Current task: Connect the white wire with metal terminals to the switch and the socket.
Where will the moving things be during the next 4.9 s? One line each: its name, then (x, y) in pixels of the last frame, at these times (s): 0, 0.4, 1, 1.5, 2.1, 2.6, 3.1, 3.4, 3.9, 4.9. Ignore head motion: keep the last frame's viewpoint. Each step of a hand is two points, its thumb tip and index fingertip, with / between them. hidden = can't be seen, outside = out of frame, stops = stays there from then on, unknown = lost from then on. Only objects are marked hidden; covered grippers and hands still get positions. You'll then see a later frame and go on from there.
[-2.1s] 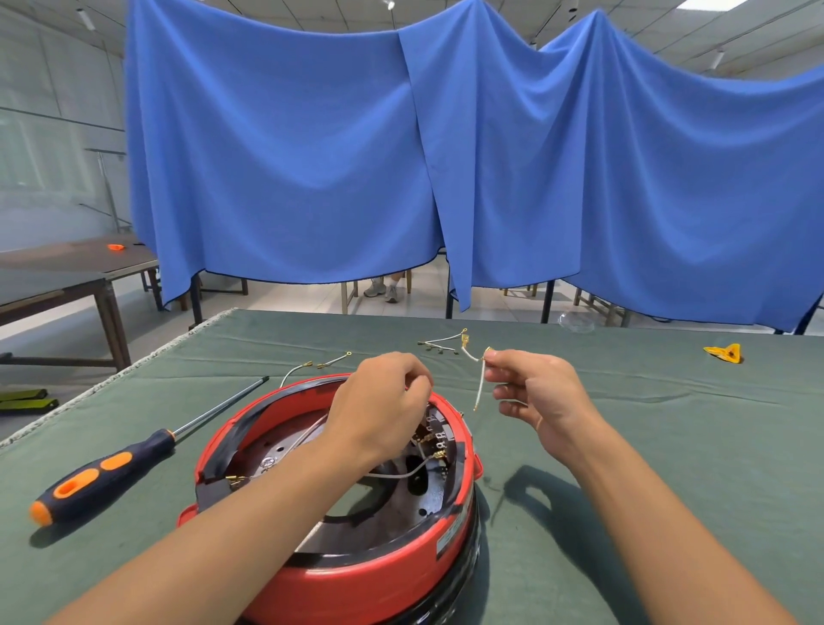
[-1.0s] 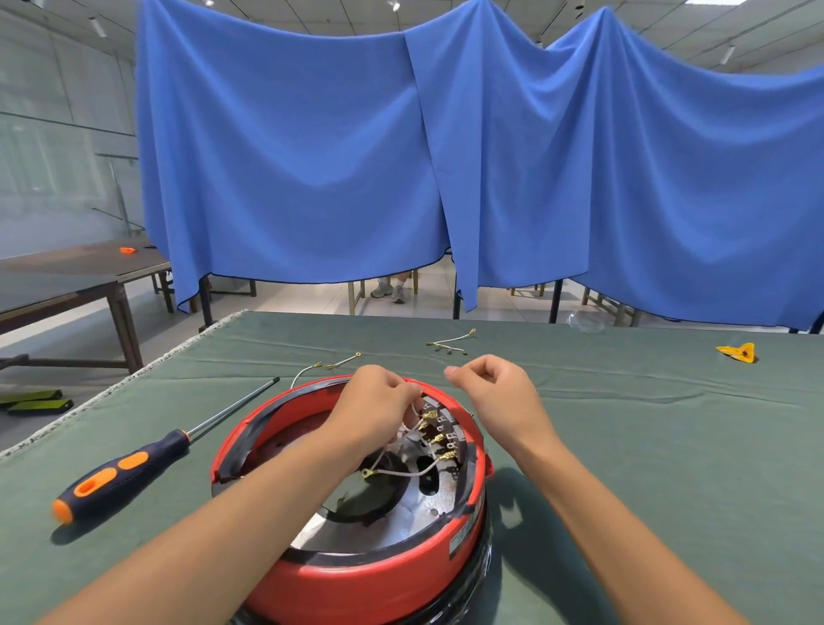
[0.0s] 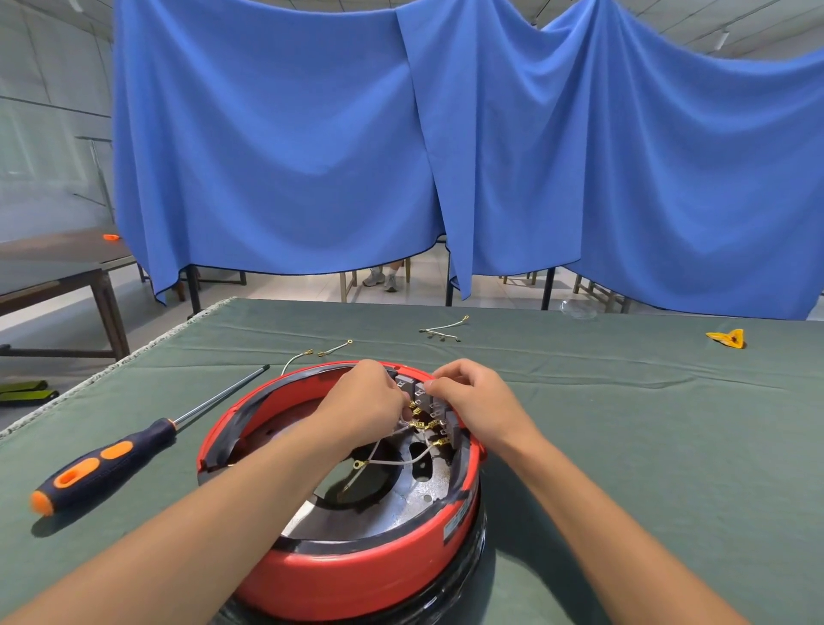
short white wire with brass terminals: (372, 454) (383, 457) (397, 460) (394, 460) (375, 466) (363, 476) (361, 474) (354, 485) (352, 486) hidden
left hand: (406, 387)/(410, 419) (406, 388)/(411, 419) (405, 389)/(407, 412) (400, 391)/(399, 406) (410, 399)/(397, 416) (398, 396)/(396, 405) (401, 394)/(403, 402) (417, 393)/(425, 400) (426, 411)/(427, 416) (421, 403)/(422, 406)
right hand: (420, 379)/(425, 381) (425, 384)/(425, 382) (439, 379)/(425, 391) stops

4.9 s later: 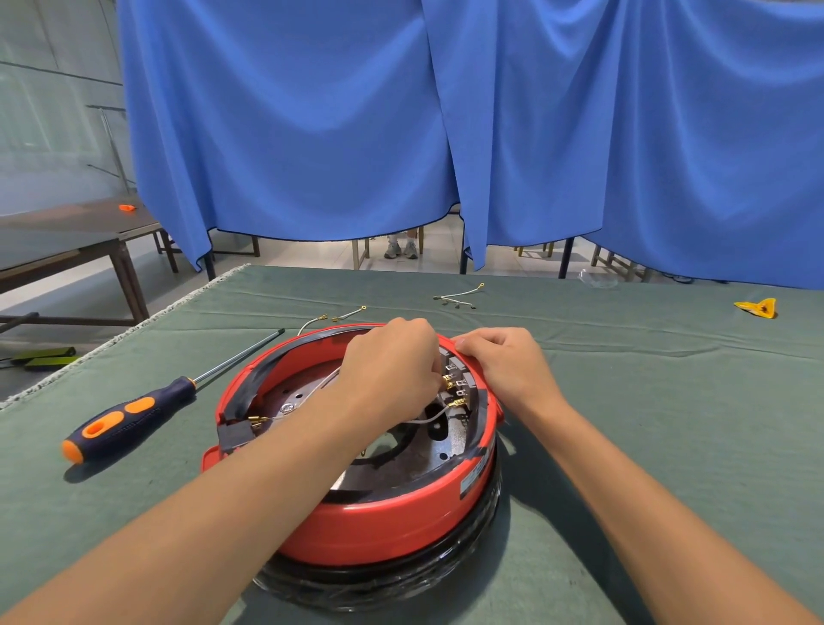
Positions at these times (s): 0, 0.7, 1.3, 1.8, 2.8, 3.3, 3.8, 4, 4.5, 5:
short white wire with brass terminals: hidden hidden (365, 450) (370, 443) (383, 426) (386, 421) (372, 441) (382, 425) (389, 418) (381, 428)
left hand: (437, 366)/(438, 369) (436, 361)/(437, 360) (436, 365)/(437, 375) (432, 365)/(482, 339) (453, 292)/(465, 292) (452, 293)/(461, 298) (468, 317)/(467, 319) (467, 340)/(463, 344) (446, 361)/(435, 384) (454, 370)/(458, 384)
right hand: (459, 340)/(442, 356) (462, 341)/(463, 357) (508, 324)/(490, 335) (463, 393)/(463, 389) (452, 297)/(451, 309) (456, 303)/(454, 315) (463, 325)/(466, 338) (464, 337)/(465, 350) (459, 345)/(460, 349) (452, 343)/(452, 353)

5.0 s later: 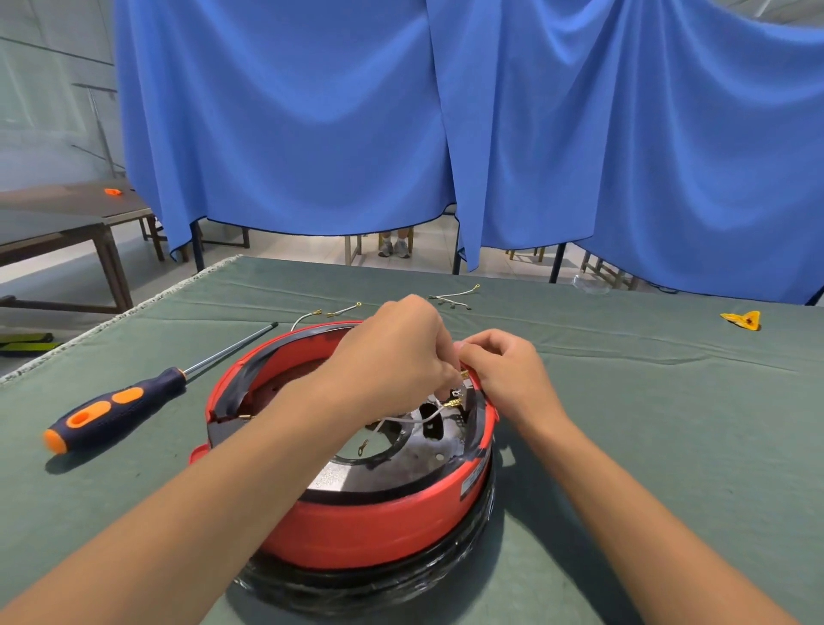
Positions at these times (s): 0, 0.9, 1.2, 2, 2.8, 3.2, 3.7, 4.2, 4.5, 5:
short white wire with brass terminals: (379, 427) (380, 402) (370, 415) hidden hidden hidden hidden (361, 438) (376, 383) (376, 383)
round red and black cooker base: (350, 451) (352, 443) (352, 443) (352, 443) (350, 442) (350, 441) (350, 441) (351, 439) (349, 423) (349, 423)
left hand: (454, 370)/(458, 385) (432, 345)/(434, 356) (435, 347)/(434, 357) (428, 371)/(434, 377) (435, 370)/(441, 382) (428, 368)/(428, 378) (434, 372)/(438, 376) (433, 341)/(456, 339) (396, 337)/(431, 331) (401, 319)/(431, 316)
right hand: (451, 343)/(450, 353) (432, 336)/(432, 351) (435, 343)/(436, 366) (465, 344)/(454, 346) (471, 344)/(458, 345) (480, 342)/(463, 345) (481, 343)/(464, 347) (465, 341)/(458, 345) (471, 315)/(471, 332) (450, 309)/(460, 298)

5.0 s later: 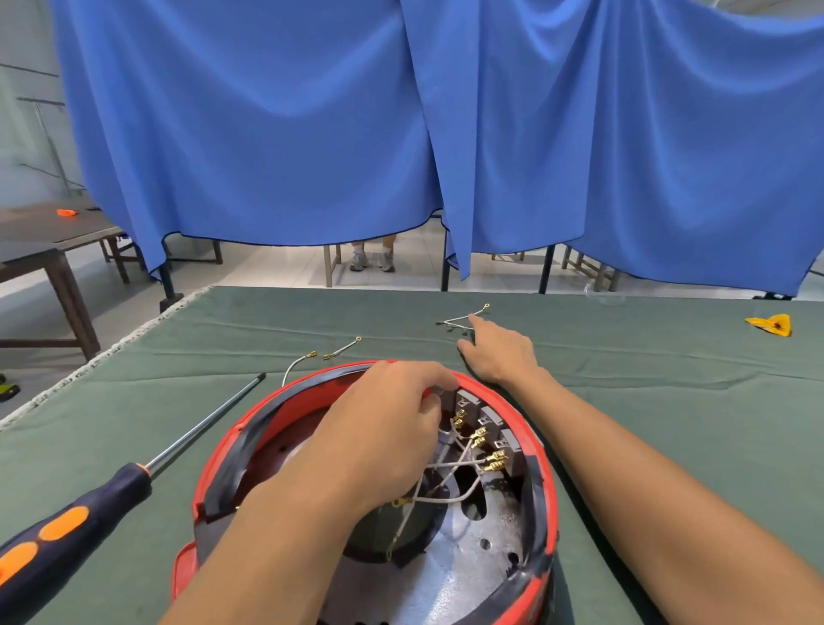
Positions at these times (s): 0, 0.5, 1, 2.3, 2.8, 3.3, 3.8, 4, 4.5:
branched white wire with brass terminals: (462, 318) (489, 366) (571, 350) (494, 448) (452, 383) (438, 391) (460, 457) (463, 458) (456, 467)
left hand: (429, 378)/(464, 368) (434, 389)/(464, 396) (436, 397)/(465, 400) (433, 346)/(452, 376) (409, 335)/(413, 329) (397, 323)/(404, 325) (452, 398)/(445, 406) (462, 391)/(454, 401) (440, 388)/(445, 412)
right hand: (463, 337)/(471, 322) (498, 377)/(490, 387) (570, 375)/(564, 382) (462, 380)/(461, 397) (465, 355)/(472, 364) (513, 328)/(502, 347) (440, 375)/(440, 391) (447, 376)/(445, 392) (489, 348)/(477, 366)

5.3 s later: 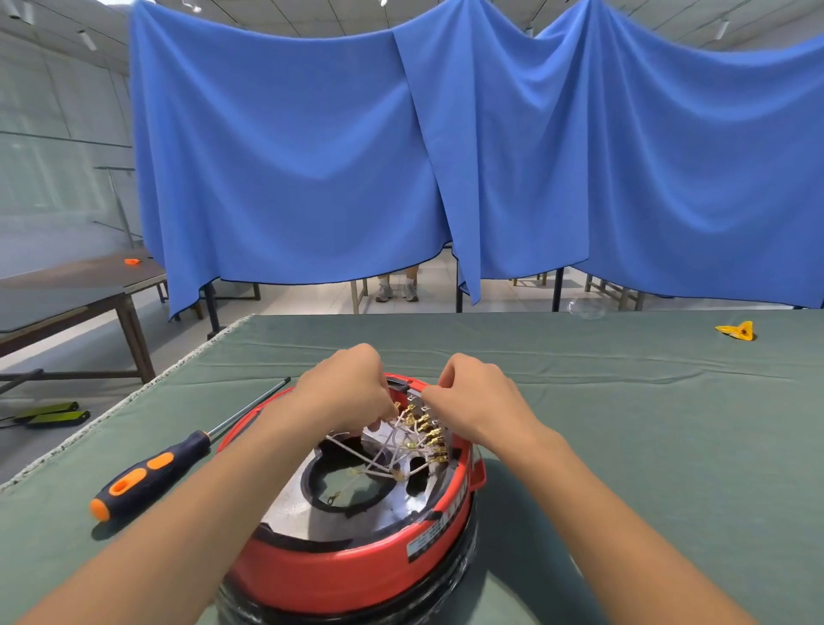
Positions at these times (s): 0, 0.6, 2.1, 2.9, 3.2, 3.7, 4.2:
left hand: (393, 407)/(384, 419) (409, 422)/(401, 430) (407, 410)/(393, 419) (401, 414)/(393, 423) (401, 410)/(396, 420) (400, 405)/(399, 412) (416, 406)/(400, 411)
right hand: (430, 389)/(441, 394) (446, 380)/(433, 391) (434, 382)/(411, 379) stops

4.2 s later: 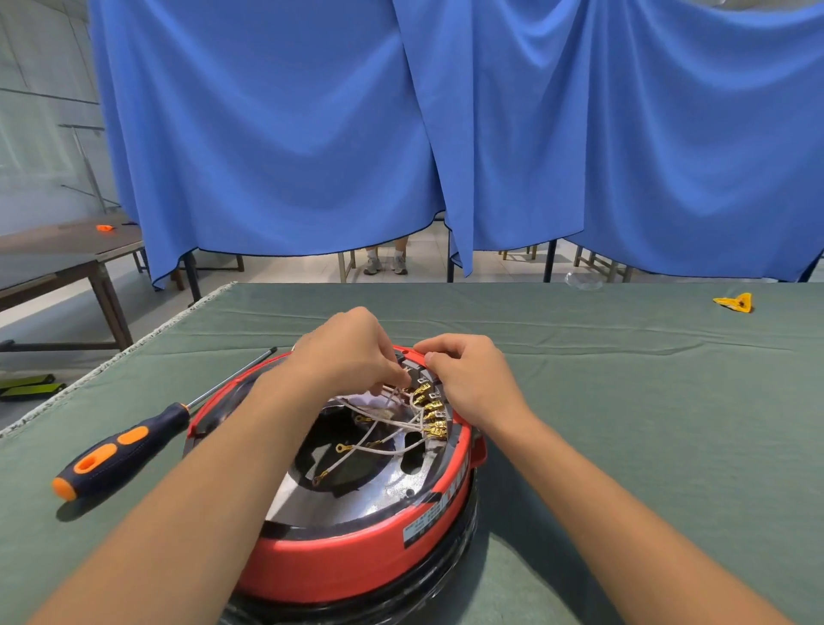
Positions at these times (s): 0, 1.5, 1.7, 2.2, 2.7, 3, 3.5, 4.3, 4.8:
left hand: (414, 376)/(398, 382) (394, 350)/(392, 357) (400, 350)/(396, 356) (410, 374)/(410, 383) (411, 376)/(407, 383) (405, 370)/(399, 376) (403, 380)/(402, 385) (398, 373)/(399, 383) (398, 370)/(398, 377)

